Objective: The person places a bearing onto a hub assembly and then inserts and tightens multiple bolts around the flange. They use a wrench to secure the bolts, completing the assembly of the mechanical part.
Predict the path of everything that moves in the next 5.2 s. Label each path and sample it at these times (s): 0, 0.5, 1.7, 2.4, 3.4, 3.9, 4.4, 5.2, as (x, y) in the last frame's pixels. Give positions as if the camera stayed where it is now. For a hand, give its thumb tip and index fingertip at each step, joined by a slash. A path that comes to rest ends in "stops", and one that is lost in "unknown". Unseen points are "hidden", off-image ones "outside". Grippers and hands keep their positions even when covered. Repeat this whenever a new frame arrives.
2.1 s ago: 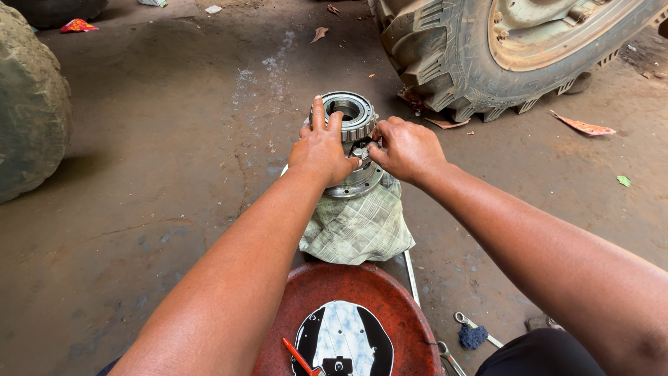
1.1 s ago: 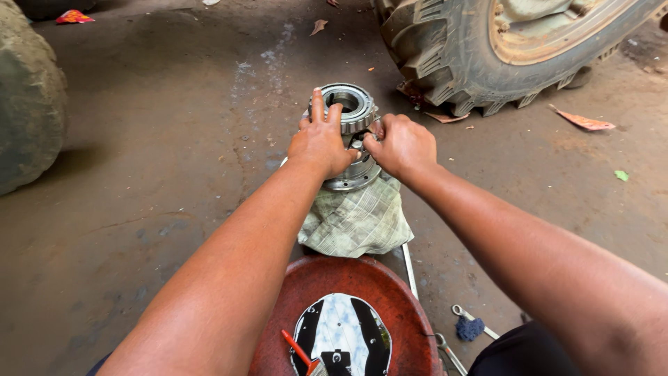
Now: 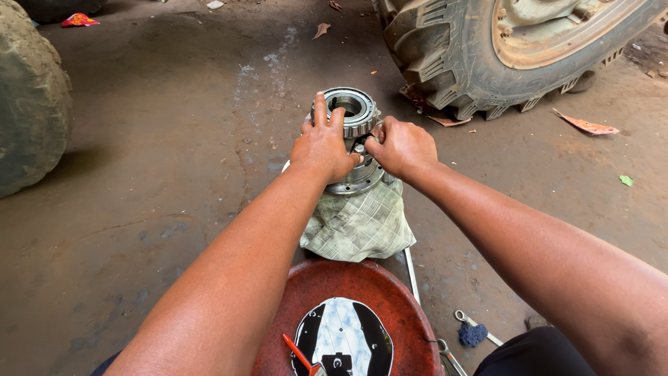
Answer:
right hand: (370, 140)/(386, 140) (368, 147)/(382, 140) (369, 144)/(386, 137) (371, 147)/(382, 142) (358, 155)/(363, 146) (356, 154)/(365, 149) (355, 152)/(368, 150) (354, 109)/(359, 104)

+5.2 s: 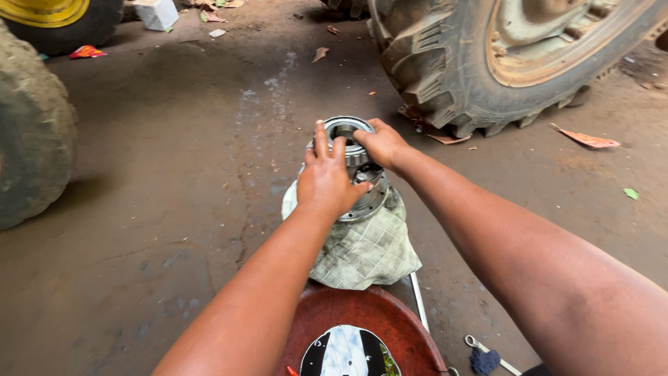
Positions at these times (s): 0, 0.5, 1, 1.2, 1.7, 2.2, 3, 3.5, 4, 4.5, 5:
left hand: (366, 190)/(336, 136) (348, 198)/(346, 132) (389, 126)/(350, 104) (387, 160)/(357, 112) (374, 177)/(359, 114) (381, 155)/(363, 118) (374, 184)/(352, 123) (361, 195)/(358, 134) stops
right hand: (352, 132)/(357, 127) (360, 141)/(384, 139) (382, 163)/(384, 149) (382, 160)/(387, 152) (378, 162)/(376, 155) (357, 188)/(375, 170) (370, 174)/(379, 165) (374, 174)/(388, 175) (371, 168)/(377, 165) (371, 174)/(379, 167) (379, 179)/(381, 165)

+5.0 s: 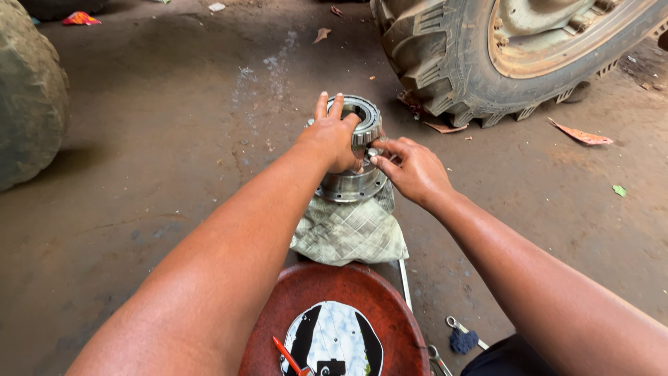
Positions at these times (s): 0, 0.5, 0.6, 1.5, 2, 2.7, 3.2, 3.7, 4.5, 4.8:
right hand: (375, 163)/(377, 149) (370, 160)/(384, 153) (369, 161)/(385, 153) (373, 162)/(384, 154) (371, 157)/(376, 142) (368, 160)/(378, 144) (369, 161)/(386, 156) (365, 157)/(372, 147) (370, 162)/(388, 159) (378, 156)/(380, 141)

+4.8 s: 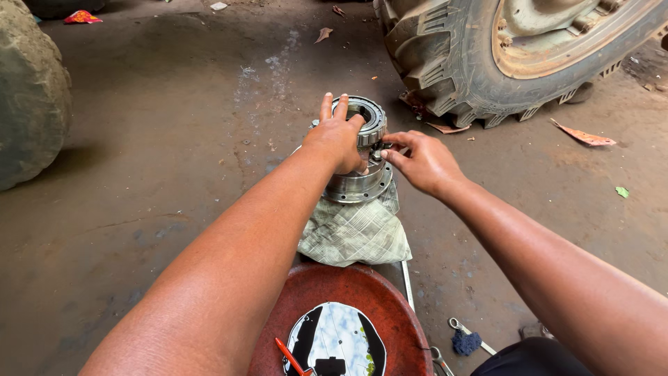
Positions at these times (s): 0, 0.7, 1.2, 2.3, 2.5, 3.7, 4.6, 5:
right hand: (383, 156)/(386, 141) (376, 159)/(386, 153) (375, 164)/(388, 150) (372, 163)/(381, 148) (375, 165)/(395, 161) (373, 159)/(381, 156) (376, 163)/(378, 155) (373, 160)/(378, 151)

